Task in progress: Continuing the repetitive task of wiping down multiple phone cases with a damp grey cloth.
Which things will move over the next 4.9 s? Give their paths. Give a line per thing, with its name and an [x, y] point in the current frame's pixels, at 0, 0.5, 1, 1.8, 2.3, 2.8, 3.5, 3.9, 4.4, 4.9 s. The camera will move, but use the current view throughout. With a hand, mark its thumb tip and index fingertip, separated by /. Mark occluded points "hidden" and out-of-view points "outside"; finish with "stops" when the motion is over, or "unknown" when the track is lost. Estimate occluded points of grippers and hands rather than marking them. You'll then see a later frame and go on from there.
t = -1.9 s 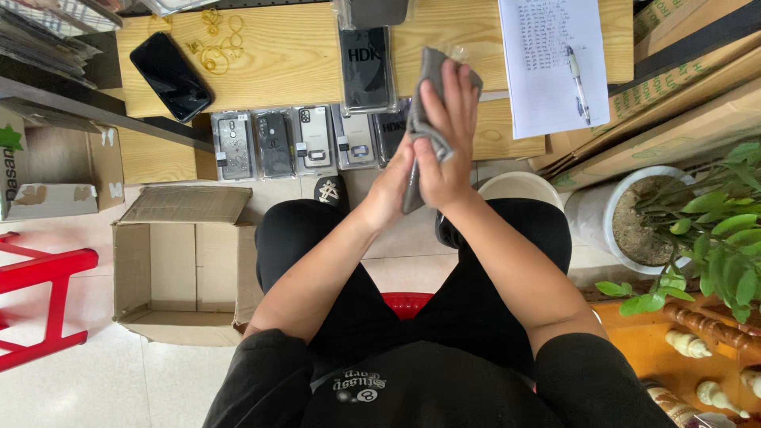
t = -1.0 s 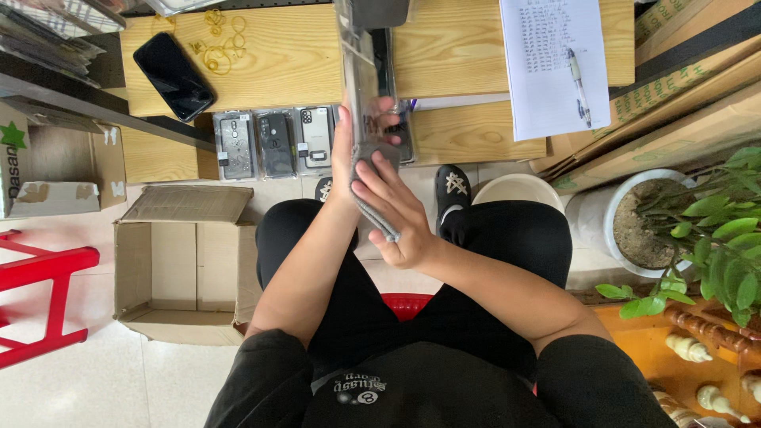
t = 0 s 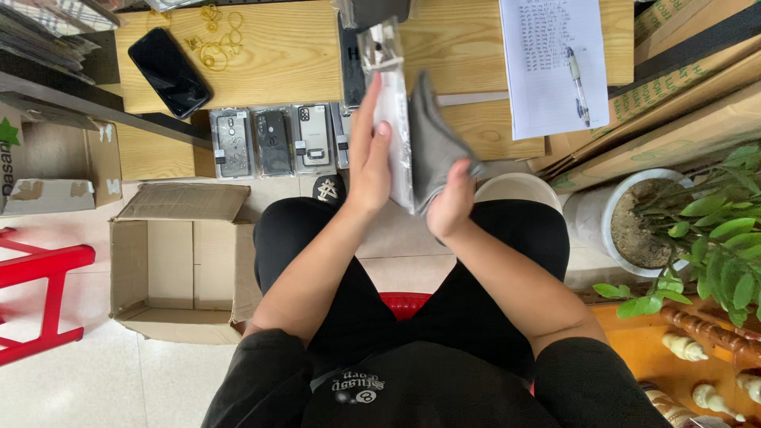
grey cloth: [436, 145] [442, 142] [413, 82] [414, 100] [469, 88] [406, 97] [441, 101] [387, 115] [430, 106] [440, 84]
bagged light grey HDK phone case: [395, 131] [412, 152] [405, 139] [392, 160] [390, 144] [398, 169] [390, 157] [388, 178] [406, 173] [401, 172]
left hand: [384, 131]/[376, 86] [412, 156]/[408, 108] [414, 120]/[426, 80] [402, 148]/[413, 135] [391, 143]/[398, 65] [409, 149]/[410, 98] [393, 143]/[394, 70] [425, 134]/[391, 67] [415, 152]/[428, 85] [410, 156]/[421, 88]
right hand: [469, 163]/[450, 151] [461, 165]/[436, 105] [413, 132]/[391, 83] [405, 147]/[386, 103] [491, 92]/[487, 122] [414, 151]/[386, 112] [454, 115]/[431, 82] [399, 156]/[377, 109] [435, 104]/[437, 65] [429, 134]/[414, 89]

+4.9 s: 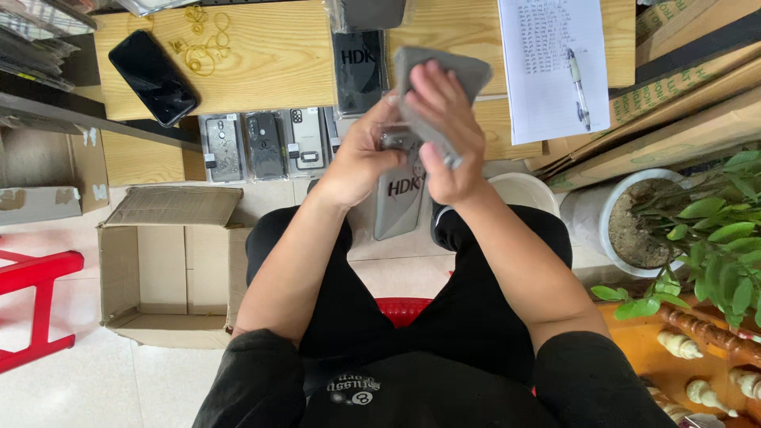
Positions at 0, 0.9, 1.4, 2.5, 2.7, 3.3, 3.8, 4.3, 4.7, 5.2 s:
grey cloth: [440, 95] [417, 107] [402, 115] [405, 138] [400, 156] [376, 158] [410, 134] [478, 89] [382, 169] [469, 83]
bagged light grey HDK phone case: [398, 183] [382, 179] [392, 184] [348, 119] [317, 102] [323, 112] [397, 130] [401, 145] [325, 94] [422, 148]
left hand: [408, 165]/[419, 96] [384, 165]/[384, 82] [396, 156]/[401, 79] [314, 92]/[301, 47] [260, 79]/[242, 38] [285, 111]/[330, 71] [367, 147]/[403, 108] [391, 160]/[396, 136] [293, 102]/[303, 71] [406, 152]/[402, 102]
right hand: [428, 147]/[412, 100] [427, 140]/[411, 99] [405, 148]/[396, 101] [392, 143]/[387, 103] [404, 133]/[411, 167] [358, 213]/[356, 177] [385, 201]/[367, 143] [527, 85]/[519, 87] [375, 208]/[371, 151] [484, 108]/[477, 52]

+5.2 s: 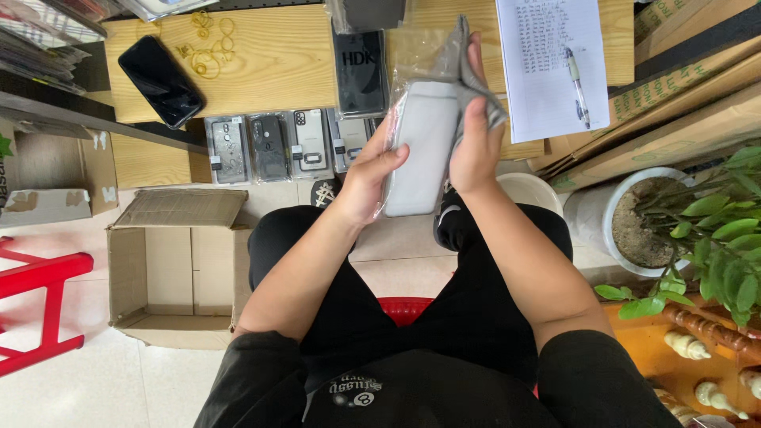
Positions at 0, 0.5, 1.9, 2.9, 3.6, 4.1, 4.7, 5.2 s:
grey cloth: [466, 81] [360, 173] [359, 179] [405, 135] [434, 120] [419, 118] [427, 122] [413, 122]
bagged light grey HDK phone case: [421, 145] [352, 97] [344, 96] [338, 100] [411, 185] [390, 165] [402, 163] [397, 173]
left hand: [405, 149]/[401, 101] [296, 98]/[343, 67] [308, 100]/[291, 55] [301, 107]/[288, 59] [418, 179]/[413, 109] [401, 158]/[403, 108] [410, 164]/[415, 114] [394, 155]/[420, 113]
right hand: [481, 104]/[473, 51] [337, 237]/[321, 187] [346, 245]/[326, 194] [398, 206]/[382, 146] [432, 176]/[416, 103] [431, 157]/[398, 117] [439, 142]/[420, 101] [438, 170]/[409, 106]

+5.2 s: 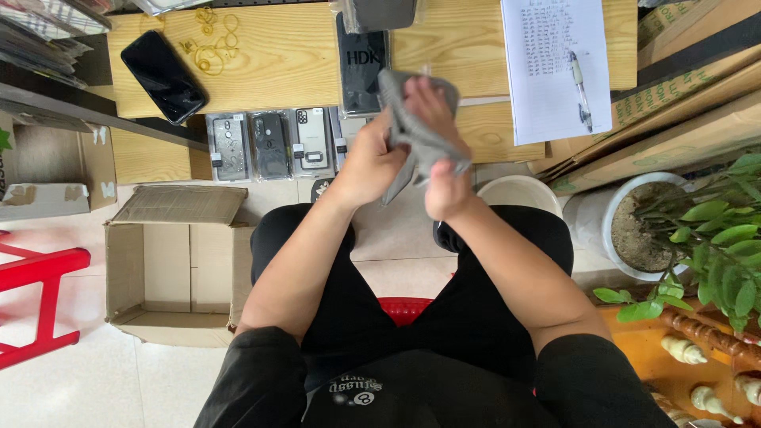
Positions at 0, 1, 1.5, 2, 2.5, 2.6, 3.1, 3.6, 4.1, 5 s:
grey cloth: [419, 121] [420, 117] [421, 122] [446, 98] [427, 116] [436, 111] [456, 95] [412, 110] [448, 110] [444, 113]
bagged light grey HDK phone case: [400, 172] [404, 193] [402, 198] [411, 171] [406, 172] [411, 173] [408, 180] [397, 188] [391, 172] [387, 152]
left hand: [398, 155]/[424, 112] [413, 164]/[415, 133] [408, 175]/[427, 124] [411, 172]/[418, 94] [400, 171]/[416, 87] [406, 178]/[425, 94] [412, 163]/[418, 98] [401, 169]/[406, 100] [389, 151]/[392, 80] [375, 125]/[376, 85]
right hand: [443, 170]/[415, 105] [405, 174]/[385, 125] [396, 189]/[378, 131] [455, 107]/[433, 99] [424, 144]/[425, 95] [432, 131]/[436, 84] [452, 135]/[447, 86] [418, 160]/[393, 115] [481, 106]/[470, 105] [482, 90]/[479, 99]

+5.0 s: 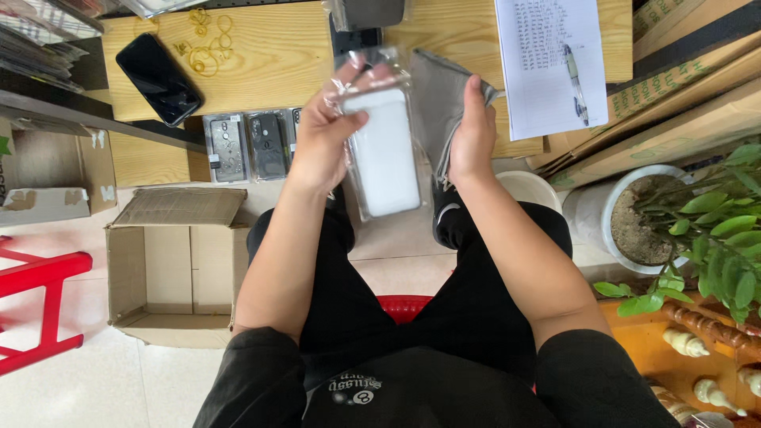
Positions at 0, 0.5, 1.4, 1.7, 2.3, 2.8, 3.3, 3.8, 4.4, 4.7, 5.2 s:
grey cloth: [440, 109] [415, 165] [381, 145] [417, 108] [466, 94] [417, 116] [472, 89] [437, 94] [446, 115] [437, 129] [453, 100]
bagged light grey HDK phone case: [383, 150] [353, 112] [372, 107] [411, 173] [360, 105] [381, 123] [405, 136] [404, 148] [357, 75] [364, 82] [370, 92]
left hand: [370, 123]/[370, 82] [338, 109]/[329, 73] [338, 103]/[379, 102] [405, 146]/[431, 141] [352, 113]/[342, 80] [379, 134]/[383, 93] [399, 145]/[403, 99] [399, 148]/[413, 106] [357, 114]/[347, 82] [378, 117]/[378, 119] [388, 124]/[379, 161]
right hand: [477, 86]/[474, 95] [393, 126]/[394, 126] [358, 201]/[344, 150] [409, 142]/[399, 90] [489, 105]/[471, 81] [412, 146]/[417, 92] [505, 88]/[501, 94] [439, 113]/[427, 73] [488, 93]/[448, 77] [447, 129]/[444, 111] [448, 119]/[459, 71]

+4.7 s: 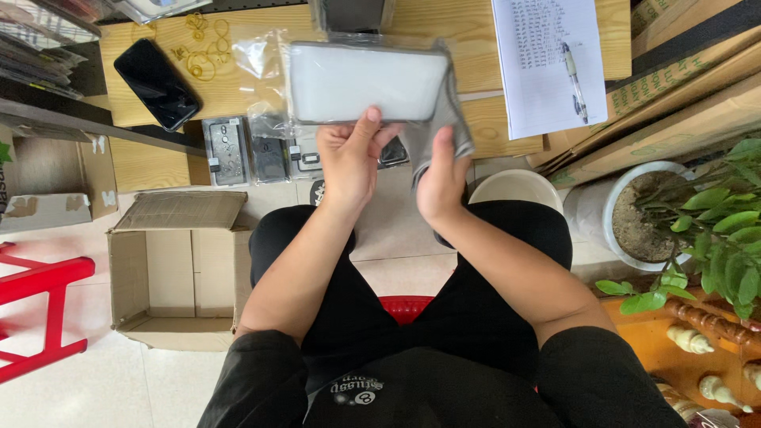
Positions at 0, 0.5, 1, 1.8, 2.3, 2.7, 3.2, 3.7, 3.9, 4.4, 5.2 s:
grey cloth: [436, 128] [451, 99] [397, 152] [407, 124] [494, 71] [487, 73] [484, 74] [475, 85] [471, 86] [481, 85] [486, 84]
bagged light grey HDK phone case: [363, 83] [368, 93] [296, 66] [402, 117] [406, 150] [358, 67] [361, 67] stops
left hand: [376, 118]/[377, 120] [387, 125]/[378, 161] [318, 99]/[300, 67] [375, 127]/[421, 105] [407, 150]/[420, 146] [346, 64]/[327, 45] [348, 57]/[321, 32] [411, 144]/[415, 155] [434, 175]/[417, 179] [389, 159]/[394, 168] [407, 164]/[401, 171]
right hand: [446, 128]/[443, 111] [447, 119]/[457, 71] [428, 130]/[417, 132] [388, 184]/[370, 135] [537, 53]/[517, 26] [537, 53]/[507, 31] [534, 54]/[507, 35] [516, 57]/[495, 61] [500, 73]/[496, 65] [511, 68]/[508, 62] [514, 64]/[510, 64]

